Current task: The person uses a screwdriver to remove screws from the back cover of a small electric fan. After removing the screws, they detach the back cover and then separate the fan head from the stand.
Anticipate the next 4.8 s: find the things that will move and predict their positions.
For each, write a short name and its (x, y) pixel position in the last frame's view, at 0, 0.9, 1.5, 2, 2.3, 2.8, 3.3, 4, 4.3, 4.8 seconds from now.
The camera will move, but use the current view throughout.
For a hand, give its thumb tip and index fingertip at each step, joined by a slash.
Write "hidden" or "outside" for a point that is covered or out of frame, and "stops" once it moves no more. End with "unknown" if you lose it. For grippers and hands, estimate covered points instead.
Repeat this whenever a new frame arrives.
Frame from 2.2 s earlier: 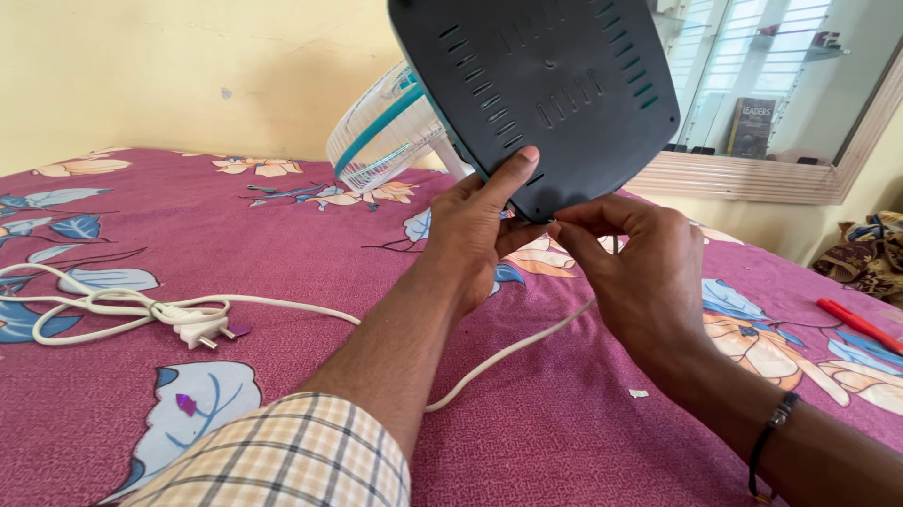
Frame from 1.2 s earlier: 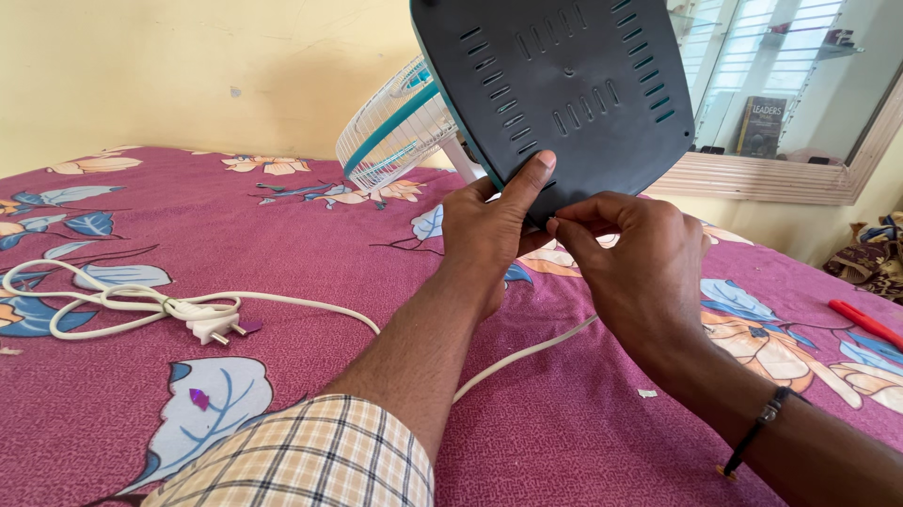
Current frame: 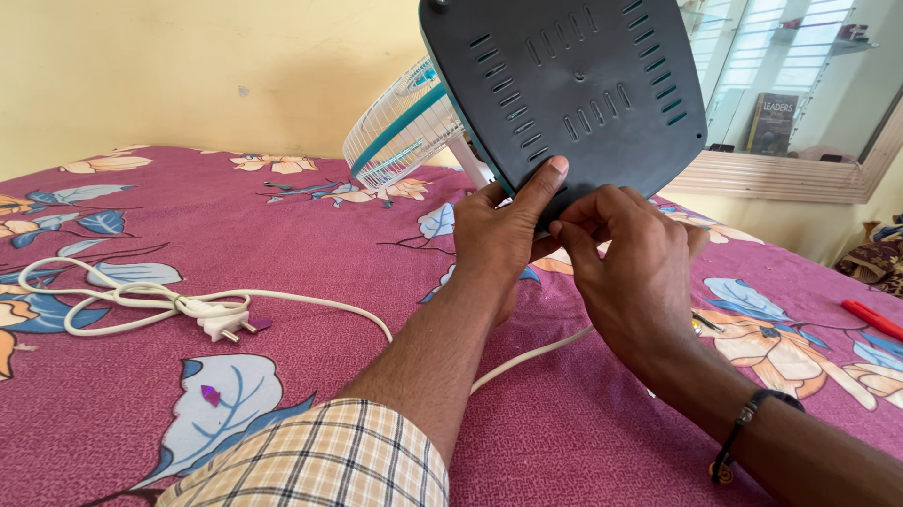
yellow-handled screwdriver: hidden (661, 301) (662, 285) (751, 181) (698, 161) (642, 243) (643, 250) (644, 244) (644, 241) (626, 242)
small metal screw: hidden (541, 234) (546, 234) (552, 229) (557, 226) (560, 206) (559, 208) (562, 209) stops
left hand: (556, 169)/(554, 187) (542, 175)/(530, 197) (546, 174)/(535, 193) (551, 168)/(543, 188) (554, 164)/(549, 185) (555, 155)/(549, 173) (555, 155)/(547, 171) (560, 159)/(551, 175) (560, 158)/(555, 173) (562, 165)/(560, 182)
right hand: (561, 225)/(572, 234) (694, 266)/(691, 280) (672, 289)/(672, 278) (771, 215)/(755, 183) (693, 180)/(691, 148) (636, 248)/(636, 227) (640, 256)/(638, 235) (636, 250)/(636, 230) (633, 249)/(624, 225) (612, 236)/(611, 231)

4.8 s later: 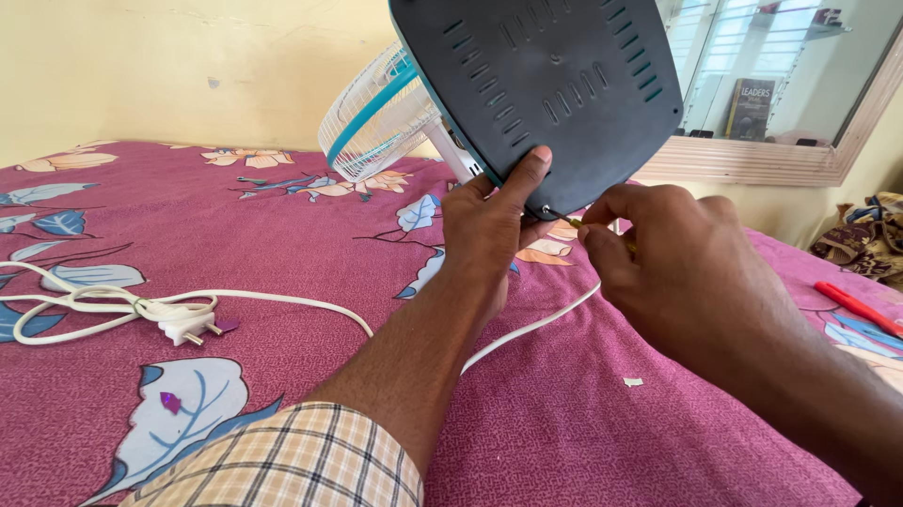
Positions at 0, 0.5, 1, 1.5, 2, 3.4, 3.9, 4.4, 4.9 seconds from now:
yellow-handled screwdriver: (610, 235) (602, 251) (661, 237) (636, 243) (632, 242) (589, 240) (615, 238) (629, 247) (629, 237)
right hand: (594, 229)/(594, 224) (640, 256)/(656, 244) (645, 251)/(639, 229) (614, 259)/(610, 225) (609, 251)/(604, 225) (618, 255)/(649, 247) (630, 247)/(613, 240) (608, 255)/(611, 233) (608, 237)/(600, 226)

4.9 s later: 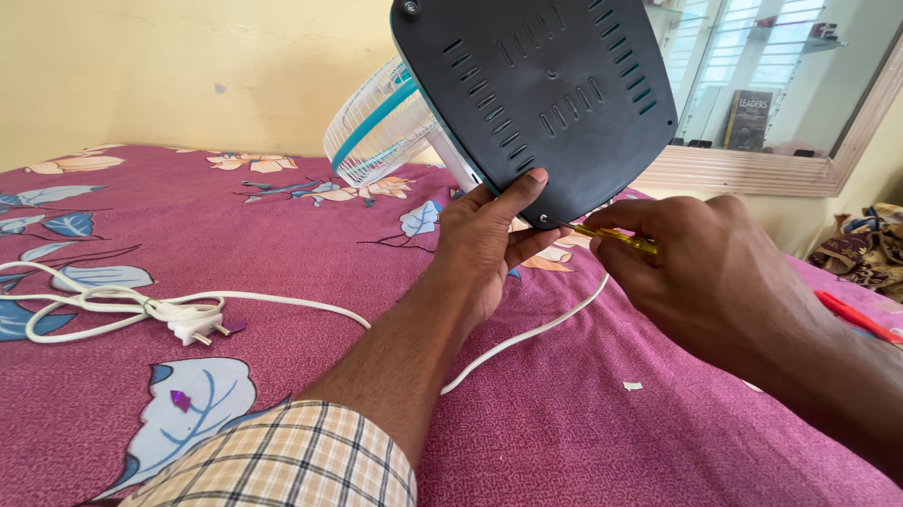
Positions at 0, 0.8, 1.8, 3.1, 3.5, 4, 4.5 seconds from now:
yellow-handled screwdriver: (621, 241) (594, 255) (623, 244) (617, 254) (615, 250) (582, 249) (590, 257)
right hand: (601, 240)/(594, 229) (622, 261)/(575, 250) (612, 258)/(608, 240) (609, 272)/(598, 240) (597, 262)/(594, 238) (595, 254)/(566, 247) (622, 271)/(584, 253)

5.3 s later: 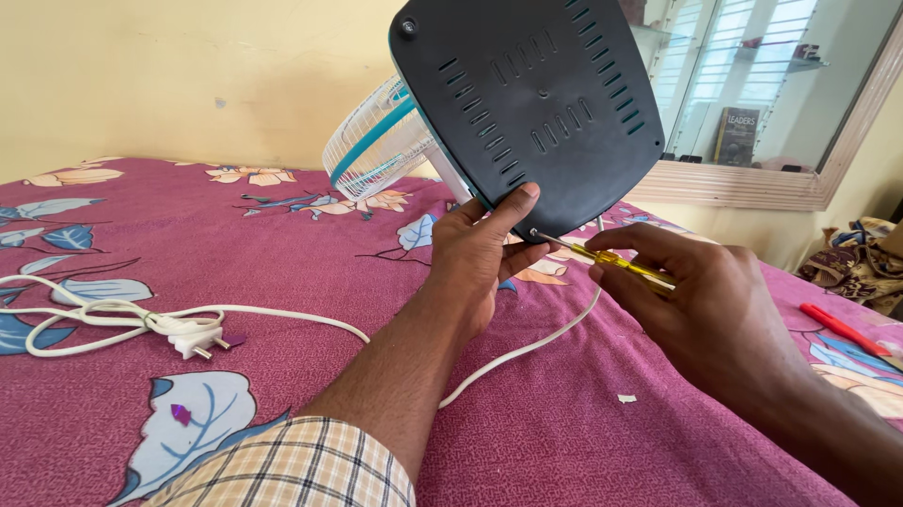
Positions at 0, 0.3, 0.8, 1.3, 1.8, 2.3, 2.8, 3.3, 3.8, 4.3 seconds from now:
yellow-handled screwdriver: (614, 261) (611, 261) (587, 261) (598, 286) (615, 266) (585, 257) (579, 274) (619, 260) (600, 267) (581, 275)
right hand: (591, 273)/(595, 249) (587, 270)/(587, 248) (606, 249)/(586, 276) (613, 274)/(602, 282) (594, 277)/(600, 245) (602, 269)/(600, 257) (604, 278)/(562, 263) (622, 277)/(622, 265) (588, 267)/(594, 255) (593, 261)/(570, 267)

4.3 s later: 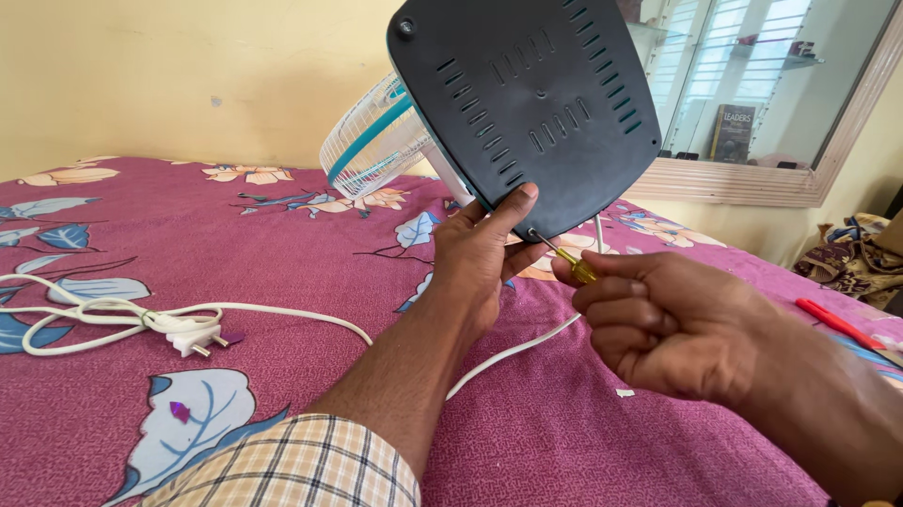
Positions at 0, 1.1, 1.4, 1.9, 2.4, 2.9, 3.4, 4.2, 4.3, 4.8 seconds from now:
small table fan with black base: (506, 113) (505, 164) (507, 166) (489, 164) stops
yellow-handled screwdriver: (581, 270) (643, 313) (645, 320) (647, 318) (646, 322) (638, 324) (652, 339) stops
small metal screw: (532, 231) (519, 310) (520, 313) (514, 307) stops
small metal screw: hidden hidden hidden hidden hidden hidden (673, 320) (661, 300) (659, 297) (653, 287)
left hand: (533, 190)/(528, 194) (522, 278)/(514, 254) (521, 282)/(506, 252) (460, 311)/(428, 316) (474, 310)/(434, 348) (573, 262)/(551, 277) (655, 245)/(632, 245) (644, 306)/(629, 297) (641, 304)/(631, 294) (636, 288)/(622, 277)
right hand: (593, 258)/(570, 264) (634, 321)/(623, 319) (628, 325)/(621, 318) (634, 328)/(629, 314) (637, 331)/(638, 317) (618, 328)/(634, 318) (716, 275)/(711, 269) (669, 313)/(676, 321) (676, 307)/(684, 315) (658, 297)/(667, 294)

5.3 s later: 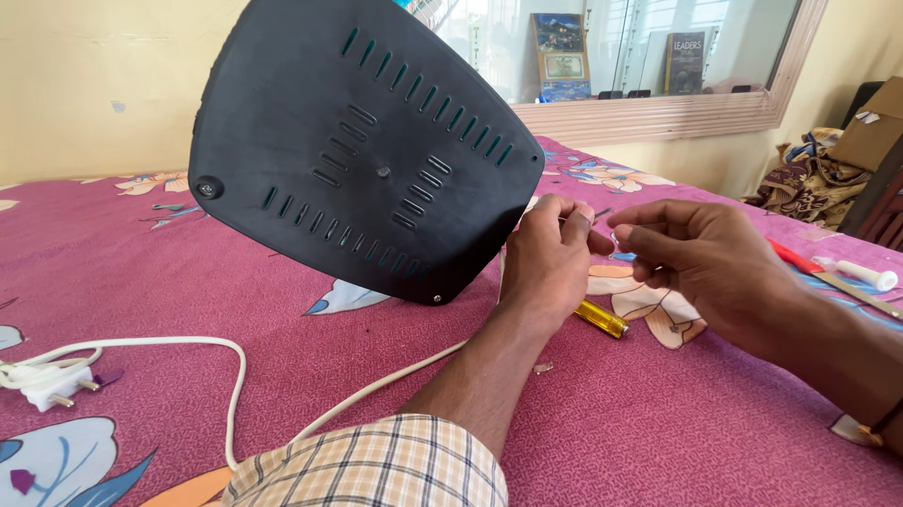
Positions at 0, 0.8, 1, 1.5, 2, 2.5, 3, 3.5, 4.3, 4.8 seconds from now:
small table fan with black base: (367, 145) (367, 145) (367, 145) (343, 117) stops
small metal screw: (614, 237) (633, 229) (622, 240) (568, 182) (549, 159) (533, 155) (521, 154) (528, 150) (537, 145) (551, 146)
left hand: (587, 209)/(587, 221) (605, 168)/(591, 138) (568, 141)/(567, 119) (523, 183)/(508, 109) (529, 183)/(503, 110) (529, 181)/(502, 107) (531, 181)/(498, 98) (527, 180)/(494, 101) (534, 180)/(502, 109) (535, 178)/(505, 105)
right hand: (631, 233)/(615, 233) (643, 221)/(633, 223) (632, 243)/(627, 253) (597, 195)/(589, 190) (584, 169)/(575, 168) (557, 176)/(552, 171) (550, 160)/(553, 174) (556, 165)/(551, 204) (622, 178)/(594, 227) (572, 315)/(589, 300)

